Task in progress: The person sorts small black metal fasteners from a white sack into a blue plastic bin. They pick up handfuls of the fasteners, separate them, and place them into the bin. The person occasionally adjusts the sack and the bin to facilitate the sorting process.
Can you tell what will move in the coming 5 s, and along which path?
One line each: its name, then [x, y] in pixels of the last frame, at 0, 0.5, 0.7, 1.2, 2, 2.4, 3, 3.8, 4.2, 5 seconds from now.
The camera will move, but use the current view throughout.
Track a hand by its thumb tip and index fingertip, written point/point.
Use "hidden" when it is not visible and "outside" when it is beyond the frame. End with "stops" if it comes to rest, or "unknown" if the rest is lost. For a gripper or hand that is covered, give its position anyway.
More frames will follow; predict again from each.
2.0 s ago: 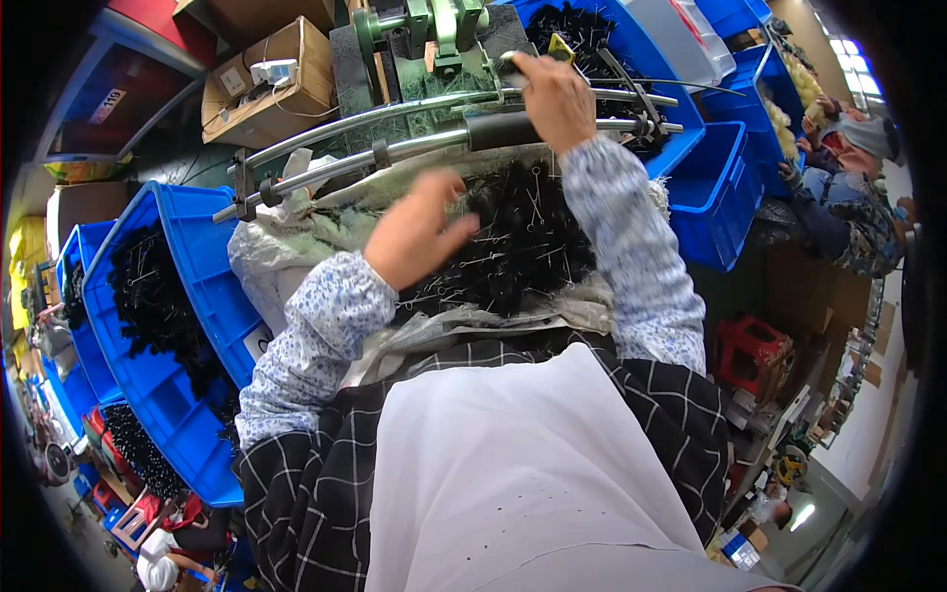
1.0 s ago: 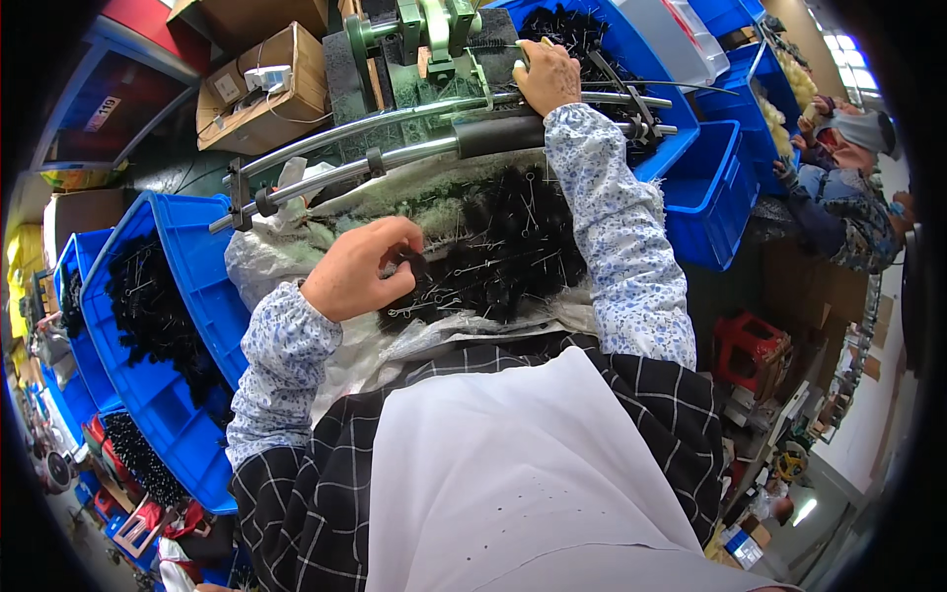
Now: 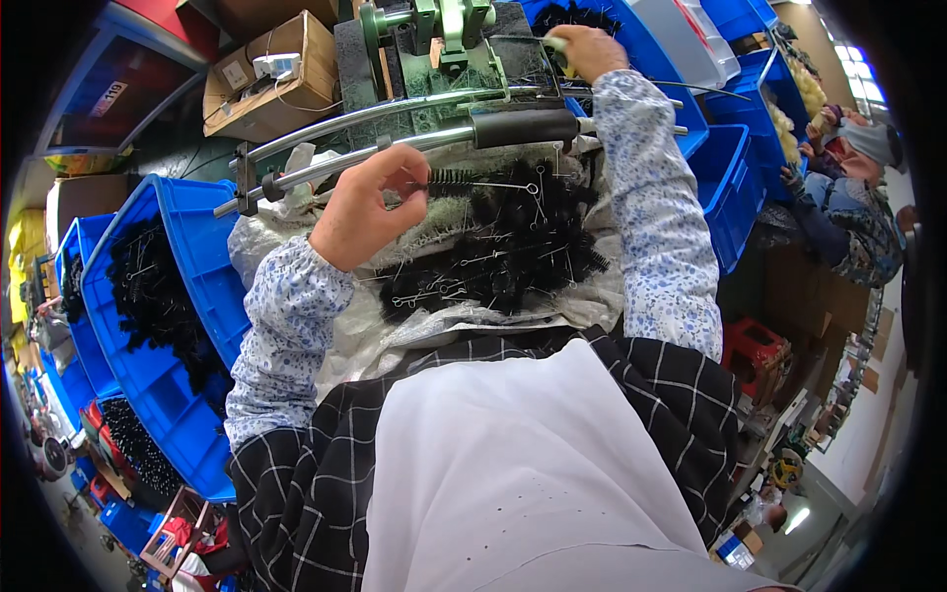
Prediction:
black wire-handled brush: [471, 184] [477, 92] [504, 46] [495, 45] [459, 44] [493, 41] hidden hidden hidden hidden
black wire-handled brush: hidden hidden hidden [477, 209] [436, 202] [433, 183] [504, 147] [499, 42] stops
black wire-handled brush: hidden hidden hidden hidden hidden hidden hidden hidden [504, 219] [444, 175]
sliding machine carriage with black grip: [524, 127] [524, 127] [519, 127] [514, 128] [460, 136] [499, 129] [514, 126] stops
left hand: [419, 199]/[420, 177] [449, 180]/[435, 148] [465, 237]/[456, 204] [461, 213]/[457, 211] [421, 214]/[417, 194] [401, 198]/[406, 177] [467, 173]/[471, 151] [508, 241]/[518, 225] [495, 225]/[497, 211] [424, 188]/[421, 168]
right hand: [563, 36]/[558, 32] [503, 95]/[490, 82] [524, 51]/[517, 40] [514, 51]/[508, 38] [481, 57]/[488, 47] [518, 57]/[524, 47] [544, 101]/[532, 81] [518, 50]/[509, 41] [527, 57]/[535, 37] [525, 54]/[530, 46]

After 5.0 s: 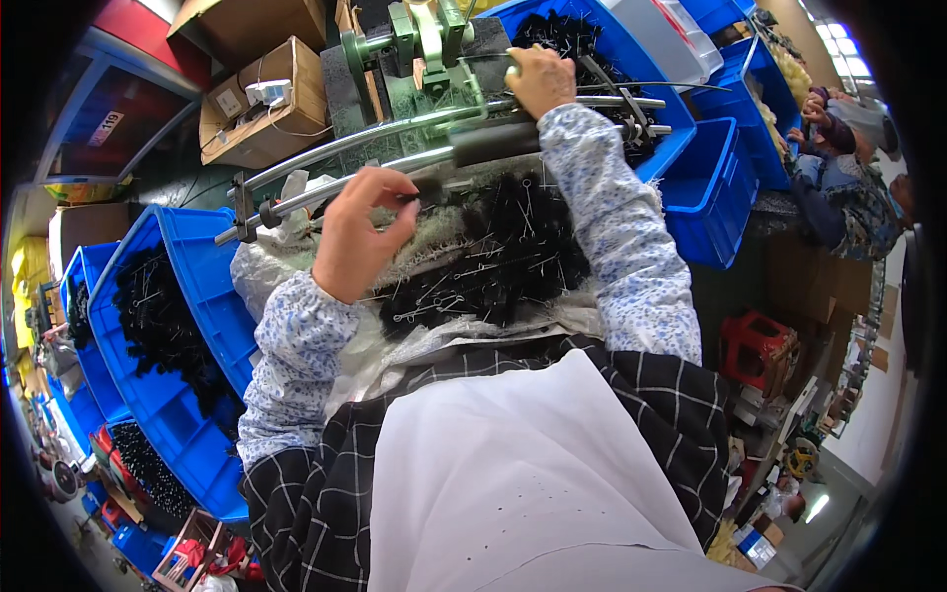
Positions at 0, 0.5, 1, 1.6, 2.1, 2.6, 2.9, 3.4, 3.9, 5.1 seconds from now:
black wire-handled brush: [429, 194] [474, 168] [486, 57] [471, 58] [481, 56] [428, 64] [472, 56] hidden hidden hidden
sliding machine carriage with black grip: [499, 141] [504, 142] [500, 142] [498, 144] [490, 146] [422, 158] [472, 144] [458, 135] [460, 131] [500, 139]
left hand: [411, 208]/[406, 189] [437, 190]/[431, 170] [319, 136]/[307, 120] [308, 134]/[290, 124] [308, 135]/[288, 125] [304, 139]/[283, 128] [297, 139]/[277, 131] [283, 138]/[268, 131] [275, 132]/[261, 131] [297, 136]/[279, 130]
right hand: [505, 67]/[509, 59] [557, 60]/[558, 43] [506, 67]/[498, 53] [489, 64]/[483, 53] [503, 73]/[505, 58] [451, 75]/[452, 72] [497, 71]/[497, 69] [484, 66]/[483, 61] [483, 56]/[480, 57] [519, 47]/[518, 47]

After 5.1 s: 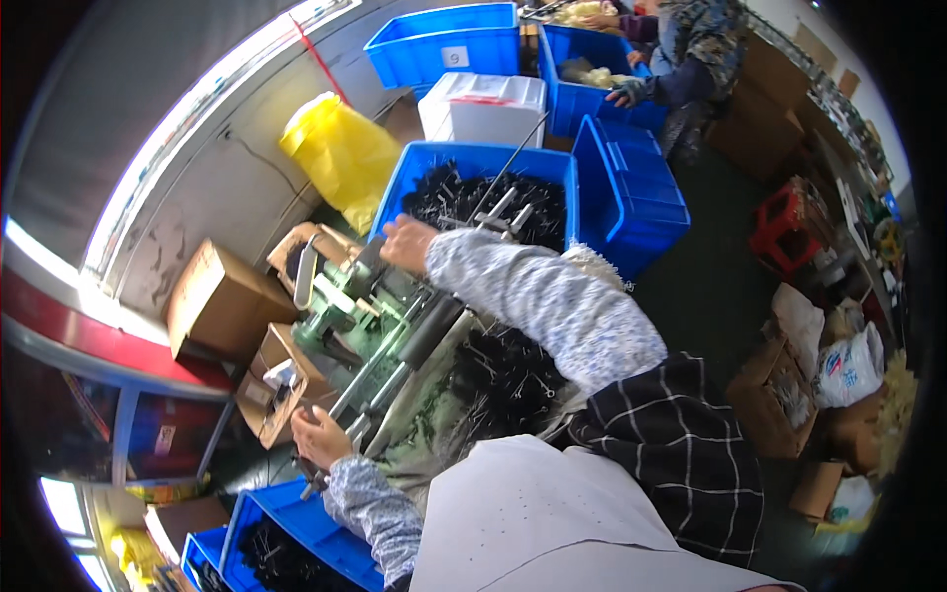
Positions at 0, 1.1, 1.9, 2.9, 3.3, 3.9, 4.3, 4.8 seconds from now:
bunch of black brushes: [506, 382] [506, 382] [506, 382] [506, 382] [506, 382] [506, 382] [506, 382] [488, 421]
white woven sack: [473, 392] [473, 392] [473, 392] [473, 392] [491, 410] [511, 408] [502, 409] [494, 420]
left hand: [314, 411]/[301, 412] [318, 409]/[305, 409] [315, 407]/[301, 406] [317, 429]/[301, 419] [478, 534]/[458, 510] [461, 553]/[460, 526] [453, 554]/[459, 535] [468, 570]/[487, 544]
right hand: [395, 255]/[396, 255] [491, 225]/[486, 209] [611, 323]/[616, 298] [577, 414]/[575, 375] [576, 433]/[562, 413] [593, 442]/[576, 443] [549, 372]/[539, 361] [455, 402]/[441, 369]

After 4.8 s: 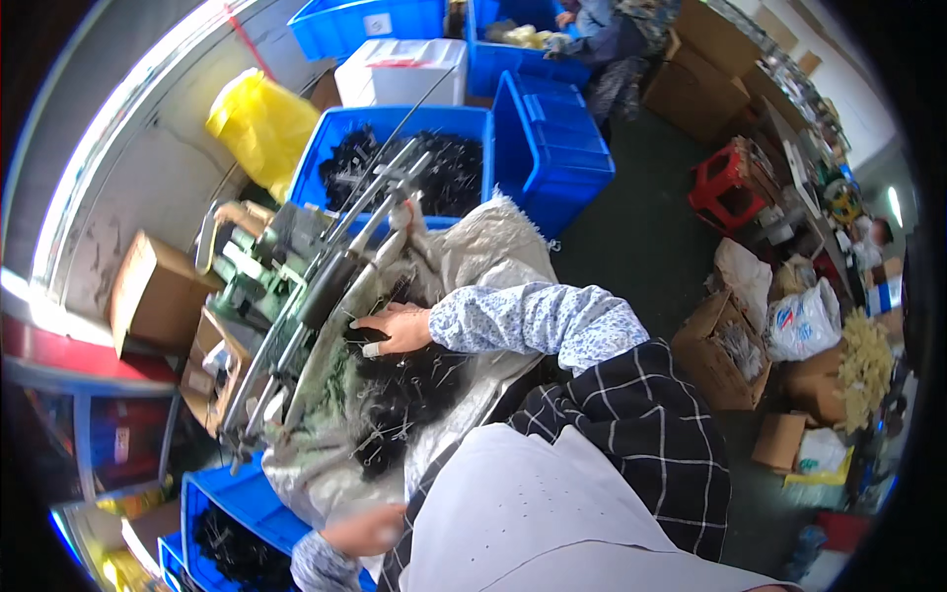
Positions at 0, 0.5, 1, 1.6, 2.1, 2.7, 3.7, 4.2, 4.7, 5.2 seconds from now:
bunch of black brushes: [407, 377] [404, 400] [415, 373] [409, 352] [422, 355] [433, 368] [427, 385] [410, 402] [404, 395] [409, 405]
left hand: [397, 536]/[414, 508] [368, 387]/[344, 361] [375, 382]/[356, 362] [383, 340]/[344, 320] [400, 335]/[371, 304] [404, 367]/[397, 355] [409, 377]/[402, 356] [381, 401]/[367, 384] [379, 413]/[371, 381] [353, 458]/[343, 426]
right hand: [369, 357]/[357, 325] [378, 398]/[351, 376] [400, 327]/[388, 314] [579, 5]/outside [544, 106]/[542, 90] [614, 371]/[616, 366] [450, 315]/[436, 294] [419, 374]/[417, 350] [412, 377]/[411, 347] [425, 361]/[421, 335]

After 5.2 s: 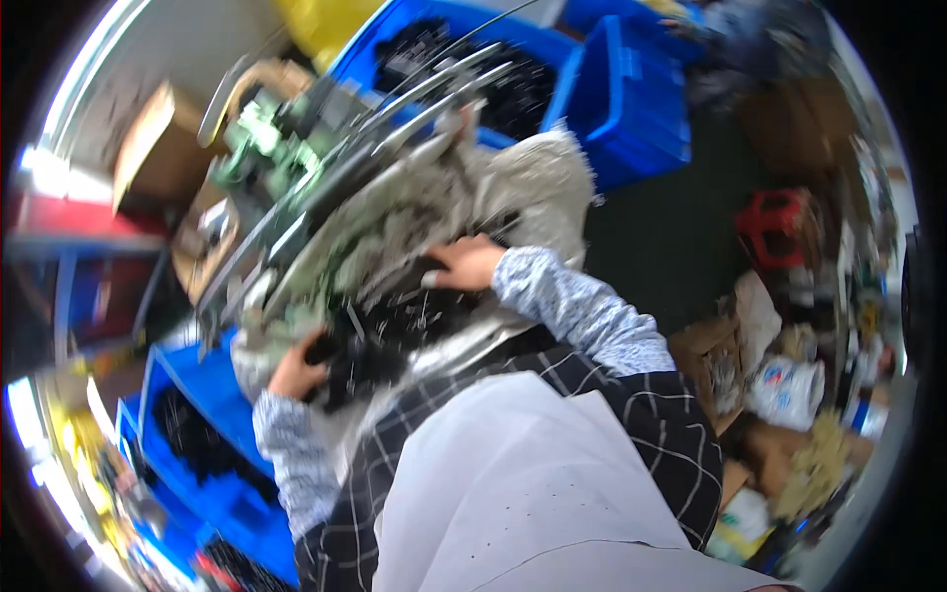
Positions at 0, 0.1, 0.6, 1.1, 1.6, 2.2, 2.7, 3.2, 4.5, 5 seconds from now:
white woven sack: [414, 281] [414, 281] [370, 310] [380, 316] [389, 313] [396, 292] [408, 278] [413, 297] [400, 311] [400, 311]
left hand: [325, 367]/[322, 330] [321, 374]/[315, 339] [313, 372]/[299, 338] [318, 355]/[306, 334] [320, 342]/[306, 322] [357, 395]/[314, 342] [361, 386]/[314, 342] [380, 433]/[373, 400] [350, 366]/[313, 321] [345, 350]/[322, 310]
right hand: [427, 284]/[429, 252] [425, 285]/[426, 254] [405, 218]/[389, 194] [401, 212]/[401, 199] [385, 203]/[379, 195] [407, 215]/[395, 202] [516, 152]/[535, 132] [541, 332]/[528, 299] [473, 257]/[458, 229] [498, 232]/[466, 204]

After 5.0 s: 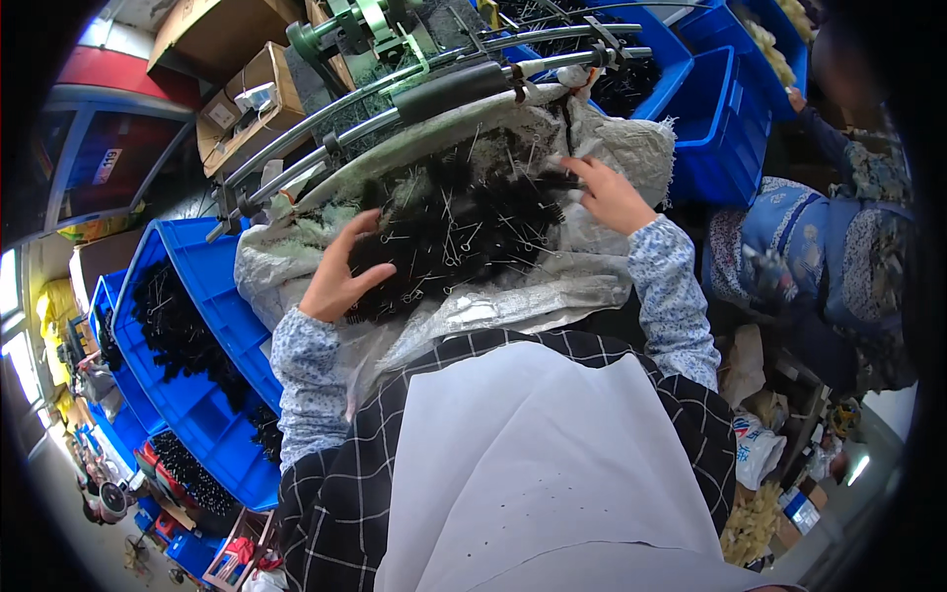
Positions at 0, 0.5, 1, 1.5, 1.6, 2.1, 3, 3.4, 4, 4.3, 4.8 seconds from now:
black wire-handled brush: hidden hidden hidden hidden hidden hidden hidden hidden [319, 239] [334, 253] [343, 259]
left hand: [387, 265]/[375, 214] [360, 283]/[347, 233] [373, 308]/[358, 247] [390, 279]/[373, 214] [393, 284]/[373, 219] [366, 211]/[359, 183] [363, 226]/[361, 206] [320, 250]/[319, 238] [271, 269]/[263, 256] [285, 279]/[280, 263] [305, 283]/[300, 266]
right hand: [580, 199]/[560, 159] [552, 172]/[549, 137] [532, 224]/[536, 201] [515, 199]/[516, 166] [497, 215]/[486, 174] [571, 216]/[558, 177] [550, 199]/[534, 180] [570, 203]/[557, 190] [565, 229]/[563, 202] [606, 301]/[623, 283] [580, 358]/[586, 354]

